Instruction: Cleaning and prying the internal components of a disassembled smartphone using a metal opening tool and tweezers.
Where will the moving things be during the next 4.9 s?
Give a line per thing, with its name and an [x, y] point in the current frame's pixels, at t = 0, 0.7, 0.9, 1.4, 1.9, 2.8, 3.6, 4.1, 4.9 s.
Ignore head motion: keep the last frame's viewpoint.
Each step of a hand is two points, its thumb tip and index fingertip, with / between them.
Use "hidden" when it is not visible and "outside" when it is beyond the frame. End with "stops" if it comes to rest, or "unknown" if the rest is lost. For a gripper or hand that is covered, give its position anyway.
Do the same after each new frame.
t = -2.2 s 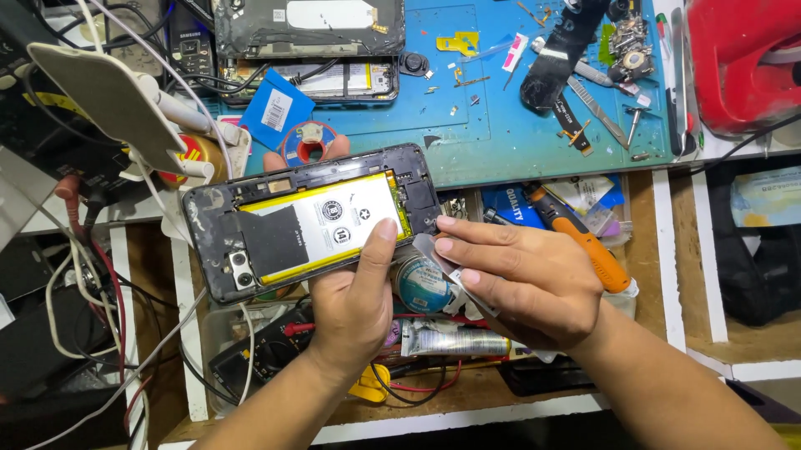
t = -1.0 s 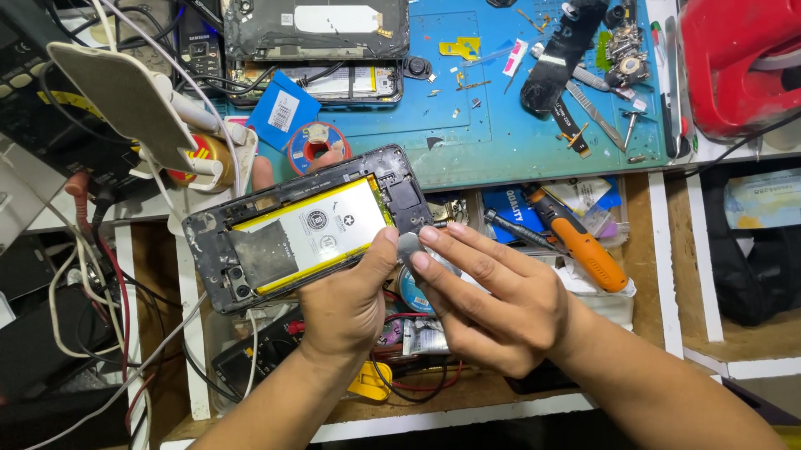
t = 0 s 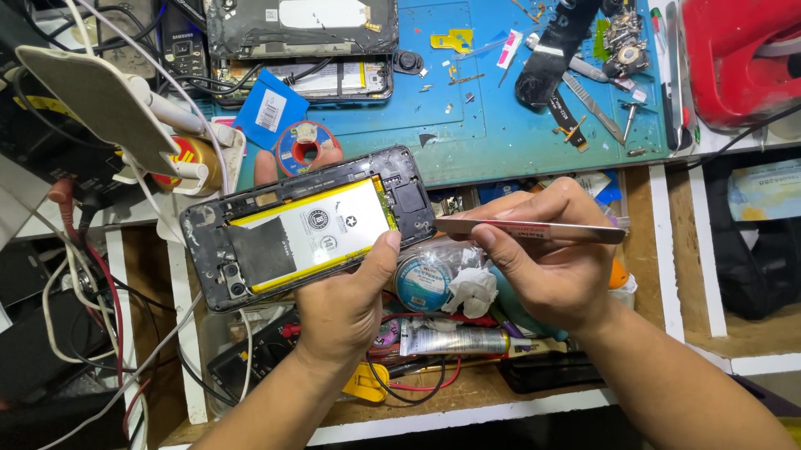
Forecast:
opened smartphone with exposed battery: [308, 229] [304, 223] [309, 224] [309, 221] [312, 227] [294, 234] stops
flat metal opening tool with red label: [528, 231] [619, 137] [533, 136] [511, 144] stops
long metal tweezers: [673, 72] [673, 72] [673, 72] [673, 72] [715, 55] [566, 295] [559, 314] [559, 296] [555, 309]
left hand: [387, 232]/[272, 172] [376, 225]/[249, 162] [383, 225]/[263, 161] [378, 224]/[273, 150] [378, 226]/[266, 151] [364, 223]/[265, 150] [374, 225]/[288, 173] [379, 225]/[306, 172] [378, 226]/[301, 173]
right hand: [479, 232]/[512, 224] [568, 150]/[597, 106] [528, 162]/[539, 108] [705, 79]/[731, 61] [707, 89]/[729, 51] [480, 284]/[489, 271] [474, 289]/[486, 288] [480, 288]/[491, 279] [470, 292]/[492, 289]

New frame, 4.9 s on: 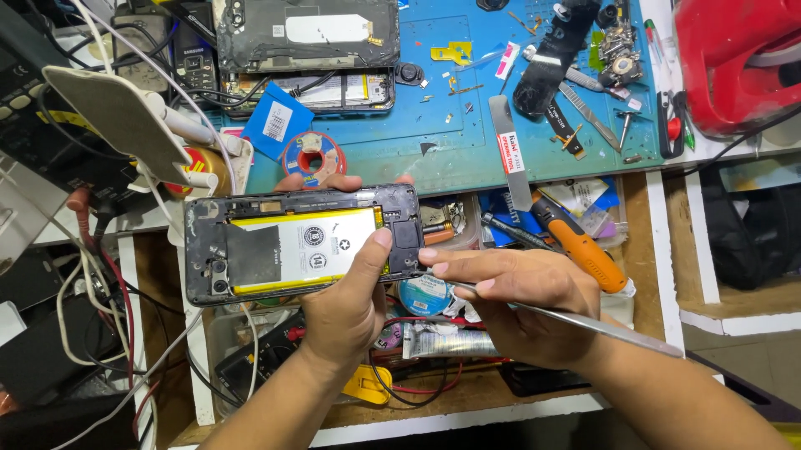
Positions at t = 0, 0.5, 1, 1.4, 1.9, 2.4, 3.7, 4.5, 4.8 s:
long metal tweezers: [551, 312] [540, 313] [536, 303] [527, 316] [528, 297] [543, 309] [512, 345] [517, 319] [517, 309]
left hand: [382, 232]/[308, 182] [376, 230]/[295, 180] [379, 226]/[302, 177] [379, 231]/[302, 188] [383, 223]/[326, 187] [376, 222]/[322, 182] [315, 232]/[360, 191] [309, 228]/[355, 185] [309, 234]/[355, 188]
right hand: [470, 296]/[491, 293] [477, 298]/[484, 297] [478, 291]/[483, 290] [469, 295]/[477, 294] [468, 289]/[473, 283] [479, 290]/[499, 287] [457, 328]/[458, 311] [461, 307]/[474, 302] [465, 301]/[478, 291]

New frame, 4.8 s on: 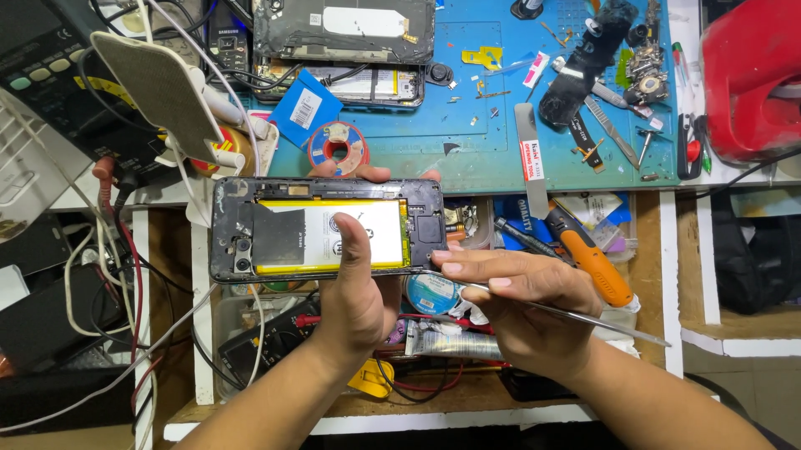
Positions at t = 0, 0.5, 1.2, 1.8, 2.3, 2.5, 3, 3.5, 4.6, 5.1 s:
long metal tweezers: [544, 307] [547, 295] [553, 327] [545, 332] [551, 320] [584, 310] [579, 323] [578, 311] [539, 246] [546, 245]
left hand: [338, 220]/[382, 180] [340, 219]/[383, 180] [338, 218]/[340, 169] [355, 220]/[358, 179] [343, 224]/[399, 186] [336, 218]/[373, 174] [338, 217]/[345, 165] [354, 216]/[390, 184] [341, 215]/[336, 165] [337, 210]/[344, 162]
right hand: [482, 299]/[500, 290] [480, 297]/[505, 282] [477, 299]/[492, 295] [470, 298]/[482, 295] [477, 310]/[496, 301] [501, 291]/[520, 284] [487, 298]/[507, 292] [496, 294]/[515, 286] [489, 209]/[508, 201] [489, 227]/[492, 200]

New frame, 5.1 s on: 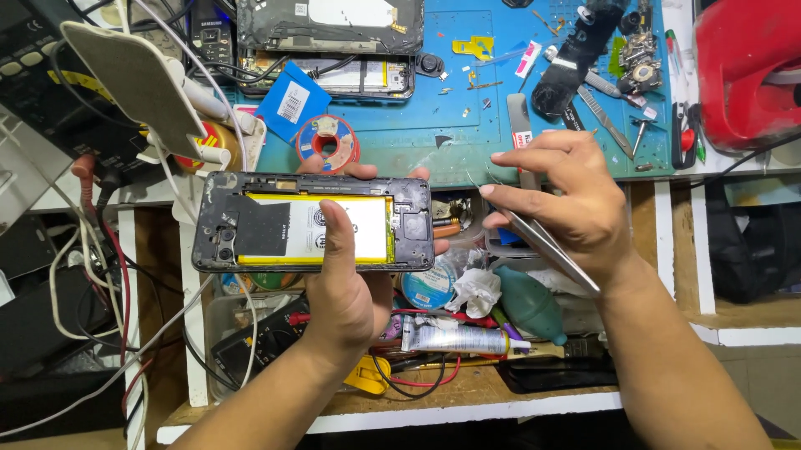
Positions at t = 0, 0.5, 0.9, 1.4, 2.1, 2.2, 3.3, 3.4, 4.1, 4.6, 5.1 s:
opened smartphone with exposed battery: [314, 222] [318, 222] [322, 221] [323, 234] [323, 232] [322, 231] [350, 241] [352, 239] [353, 231] [358, 225] [334, 211]
long metal tweezers: [541, 238] [550, 172] [665, 190] [556, 337] [539, 341] [538, 344] [538, 359] [538, 358] [515, 356] [534, 322] [635, 238]
left hand: [326, 206]/[333, 156] [331, 202]/[371, 170] [337, 204]/[380, 174] [281, 244]/[330, 166] [279, 244]/[334, 162] [278, 244]/[337, 161] [308, 293]/[351, 162] [302, 278]/[352, 164] [302, 246]/[359, 161] [308, 234]/[368, 163] [353, 212]/[335, 131]
right hand: [483, 221]/[486, 192] [519, 203]/[509, 182] [579, 216]/[573, 202] [469, 317]/[475, 300] [460, 313]/[460, 297] [457, 314]/[459, 298] [456, 325]/[462, 310] [454, 322]/[461, 308] [441, 325]/[447, 312] [463, 309]/[471, 297] [573, 192]/[586, 186]

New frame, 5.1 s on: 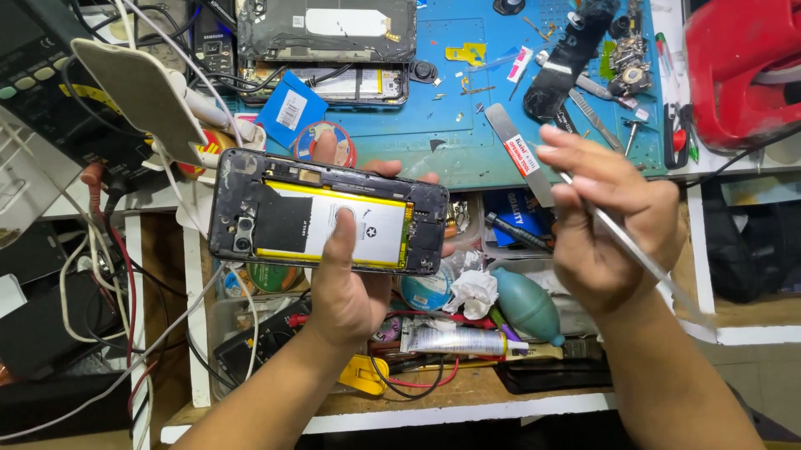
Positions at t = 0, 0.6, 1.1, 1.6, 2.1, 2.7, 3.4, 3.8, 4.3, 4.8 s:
opened smartphone with exposed battery: [329, 212] [342, 214] [374, 196] [389, 189] [386, 186] [387, 187] [384, 185] [371, 181] [353, 180] [403, 185]
long metal tweezers: [619, 235] [577, 128] stops
left hand: [345, 213]/[330, 136] [411, 234]/[339, 138] [437, 228]/[423, 169] [446, 231]/[445, 183] [450, 233]/[439, 177] [448, 229]/[439, 174] [424, 212]/[422, 157] [410, 208]/[401, 152] [398, 208]/[371, 137] [443, 308]/[439, 199]
right hand: [560, 191]/[572, 185] [547, 144]/[580, 119] [464, 223]/[470, 186] [478, 221]/[482, 194] [483, 221]/[498, 180] [481, 226]/[492, 190] [448, 273]/[452, 238] [467, 263]/[472, 205] [483, 229]/[509, 165] [519, 199]/[529, 142]

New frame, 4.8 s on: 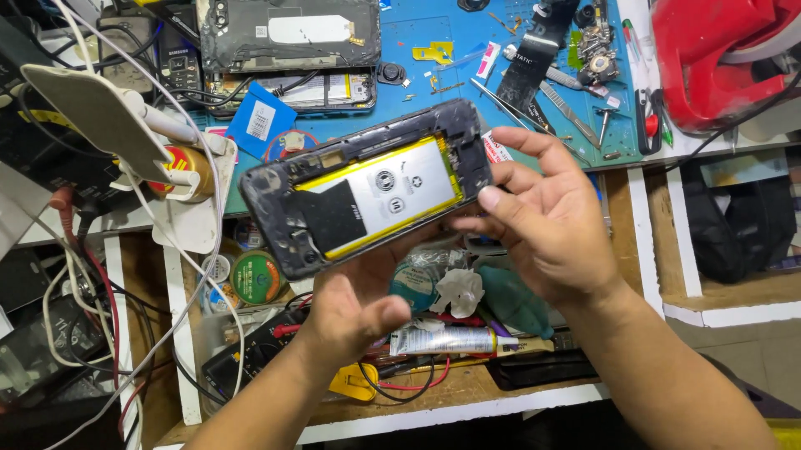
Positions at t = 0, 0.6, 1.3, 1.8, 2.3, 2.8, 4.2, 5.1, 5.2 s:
opened smartphone with exposed battery: [368, 189] [441, 269] [408, 260] [413, 266] [430, 280] [430, 279] [431, 281] [430, 273] [426, 272]
flat metal opening tool with red label: [494, 149] [494, 149] [490, 149] [508, 127] [572, 174] [569, 171] [557, 181] [548, 210] [540, 219]
left hand: [409, 310]/[405, 200] [435, 260]/[431, 203] [405, 225]/[390, 184] [412, 227]/[402, 196] [437, 249]/[397, 171] [436, 255]/[411, 210] [423, 243]/[375, 204] [431, 255]/[384, 222] [429, 256]/[383, 223]
right hand: [486, 195]/[494, 137] [478, 196]/[468, 170] [481, 185]/[507, 158] [527, 156]/[547, 110] [514, 176]/[516, 172] [507, 182]/[524, 174] [495, 193]/[523, 181] [487, 200]/[518, 205] [480, 203]/[511, 211]

